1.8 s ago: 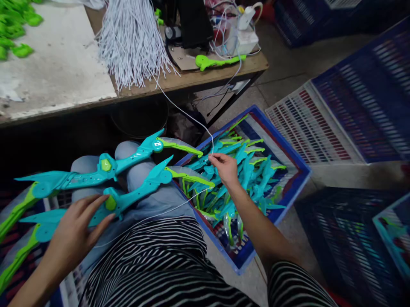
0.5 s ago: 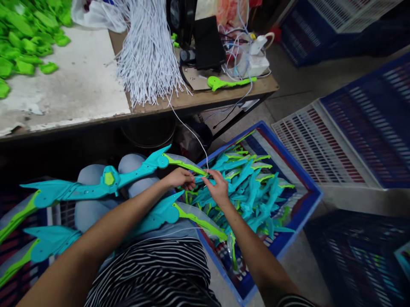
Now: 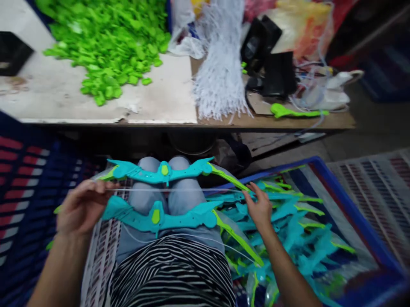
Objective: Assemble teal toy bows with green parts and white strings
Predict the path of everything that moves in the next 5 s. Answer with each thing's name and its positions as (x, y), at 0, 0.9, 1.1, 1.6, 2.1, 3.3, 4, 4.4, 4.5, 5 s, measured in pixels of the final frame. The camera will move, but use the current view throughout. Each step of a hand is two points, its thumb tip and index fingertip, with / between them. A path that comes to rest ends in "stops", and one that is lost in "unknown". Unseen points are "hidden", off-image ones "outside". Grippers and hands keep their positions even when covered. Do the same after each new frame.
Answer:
teal toy bow with green tips and green center cap: (165, 171) (161, 178) (158, 176) (158, 176) (159, 176) (129, 188) (135, 189) stops
white string: (173, 189) (129, 197) (125, 191) (124, 190) (124, 188) (121, 191) (85, 198) (74, 197) (79, 196) (78, 199)
left hand: (94, 180)/(95, 190) (60, 175)/(67, 177) (57, 163)/(66, 164) (57, 163)/(66, 164) (58, 158)/(60, 158) (93, 178)/(101, 173) (77, 195)/(84, 196) (69, 190)/(77, 191) (68, 192)/(78, 193) (73, 192)/(77, 197)
right hand: (245, 189)/(249, 180) (143, 176)/(139, 171) (143, 176)/(140, 171) (144, 176)/(140, 170) (144, 176)/(141, 170) (90, 100)/(93, 109) (89, 203)/(86, 209) (79, 193)/(73, 199) (77, 189)/(72, 195) (75, 195)/(69, 197)

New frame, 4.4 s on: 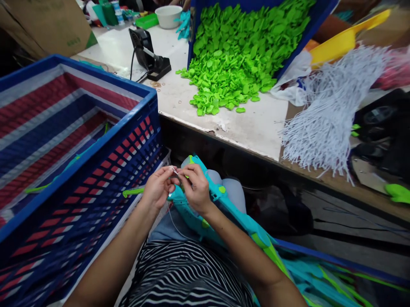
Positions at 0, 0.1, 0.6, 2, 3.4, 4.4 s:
teal toy bow with green tips and green center cap: (222, 193) (222, 193) (222, 193) (218, 195) (231, 192) (229, 192)
teal toy bow with green tips and green center cap: (205, 225) (205, 225) (205, 225) (205, 225) (205, 225) (208, 234)
white string: (176, 173) (180, 175) (178, 176) (184, 185) (194, 203) (194, 203)
left hand: (178, 168)/(176, 170) (181, 169)/(178, 172) (181, 170)/(176, 174) (178, 181)/(176, 183) (180, 176)/(181, 173) (161, 209)/(161, 209)
right hand: (182, 173)/(176, 175) (184, 170)/(178, 172) (180, 173)/(174, 172) (192, 178)/(190, 182) (200, 155)/(200, 170) (153, 194)/(146, 183)

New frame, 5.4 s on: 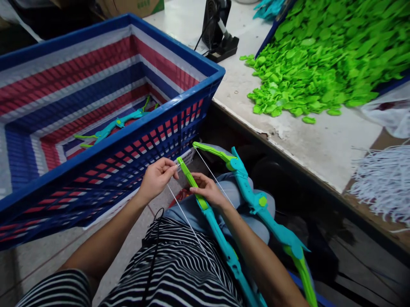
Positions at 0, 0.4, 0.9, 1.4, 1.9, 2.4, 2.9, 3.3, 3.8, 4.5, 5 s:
teal toy bow with green tips and green center cap: (261, 203) (261, 203) (261, 203) (261, 203) (261, 203) (261, 203) (261, 203) (261, 203) (263, 210) (240, 210) (249, 214)
teal toy bow with green tips and green center cap: (229, 254) (229, 259) (230, 257) (240, 260) (240, 261) (241, 263) (236, 265) (236, 267) (239, 261) (237, 245) (244, 220)
white string: (221, 189) (221, 189) (221, 189) (221, 189) (221, 189) (221, 189) (221, 189) (221, 189) (221, 189) (221, 189) (288, 198)
white string: (194, 233) (196, 229) (215, 233) (241, 258) (238, 258) (232, 250) (210, 240) (206, 243) (198, 234) (248, 210) (273, 198)
left hand: (180, 166)/(175, 168) (183, 163)/(181, 161) (186, 165)/(184, 164) (193, 157)/(191, 158) (198, 161)/(191, 163) (194, 165)/(192, 163) (192, 171)/(192, 174) (188, 176)/(189, 180) (174, 181)/(172, 174) (228, 221)/(236, 216) (235, 202)/(251, 191)
right hand: (189, 190)/(187, 175) (189, 179)/(188, 167) (206, 148)/(204, 154) (190, 173)/(186, 175) (196, 158)/(190, 160) (194, 161)/(189, 163) (194, 170)/(188, 171) (194, 174)/(189, 175) (241, 189)/(245, 182) (259, 220)/(247, 210) (297, 217)/(293, 209)

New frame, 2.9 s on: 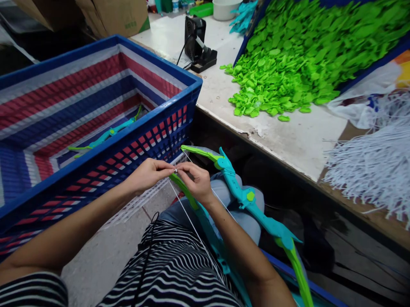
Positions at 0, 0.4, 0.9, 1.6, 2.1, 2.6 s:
teal toy bow with green tips and green center cap: (249, 198) (249, 198) (250, 204) (231, 207) (239, 210) (238, 208)
teal toy bow with green tips and green center cap: (223, 256) (225, 259) (230, 253) (236, 244) (241, 218) (240, 216)
white string: (232, 217) (232, 217) (232, 217) (232, 217) (271, 191) (272, 202)
white string: (195, 232) (193, 237) (187, 230) (233, 205) (258, 191) (270, 205)
left hand: (177, 171)/(178, 173) (175, 176)/(177, 180) (162, 181)/(161, 176) (218, 217)/(226, 212) (223, 199)/(239, 187) (228, 196)/(244, 190)
right hand: (179, 170)/(175, 171) (180, 173)/(176, 175) (226, 185)/(230, 178) (246, 213)/(236, 205) (279, 207)/(276, 200) (256, 239)/(253, 215)

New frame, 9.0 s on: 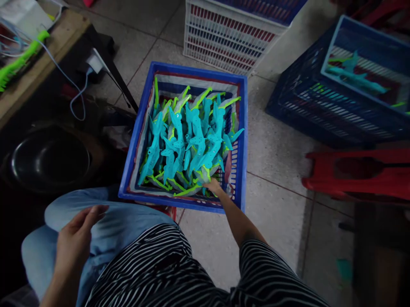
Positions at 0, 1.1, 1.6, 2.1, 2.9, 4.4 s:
teal toy bow with green tips: hidden (187, 129) (111, 144) outside (23, 261) outside
teal toy bow with green tips: hidden (191, 132) (127, 145) (48, 305) (66, 267) (65, 257)
teal toy bow with green tips: hidden (193, 135) (124, 154) outside (86, 261) (86, 261)
left hand: (99, 206)/(104, 207) (169, 177)/(159, 168) (87, 222)/(95, 206) outside (46, 300)/(45, 289) outside
right hand: (204, 185)/(205, 183) (165, 178)/(167, 171) (114, 209)/(104, 191) (47, 279)/(29, 285) (43, 252)/(40, 237) outside

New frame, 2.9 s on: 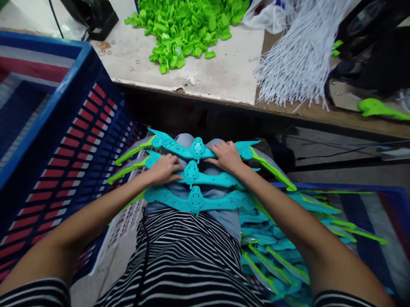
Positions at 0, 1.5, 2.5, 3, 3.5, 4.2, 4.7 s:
teal toy bow with green tips: (198, 149) (204, 141) (204, 148) (204, 150) (202, 149) (207, 145) (211, 140)
teal toy bow with green tips: (192, 175) (201, 175) stops
small green plastic cap: hidden hidden (209, 135) (206, 149) (204, 148) (208, 142) hidden
left hand: (182, 178)/(182, 170) (185, 73)/(177, 56) (206, 136)/(207, 141) (213, 141)/(209, 145) (208, 142)/(206, 143) (206, 156)/(210, 140) (217, 140)/(205, 140)
right hand: (204, 159)/(208, 150) (194, 72)/(195, 62) (208, 135)/(206, 132) (205, 150)/(204, 147) (202, 153)/(205, 142) (220, 74)/(218, 81) (241, 71)/(235, 83)

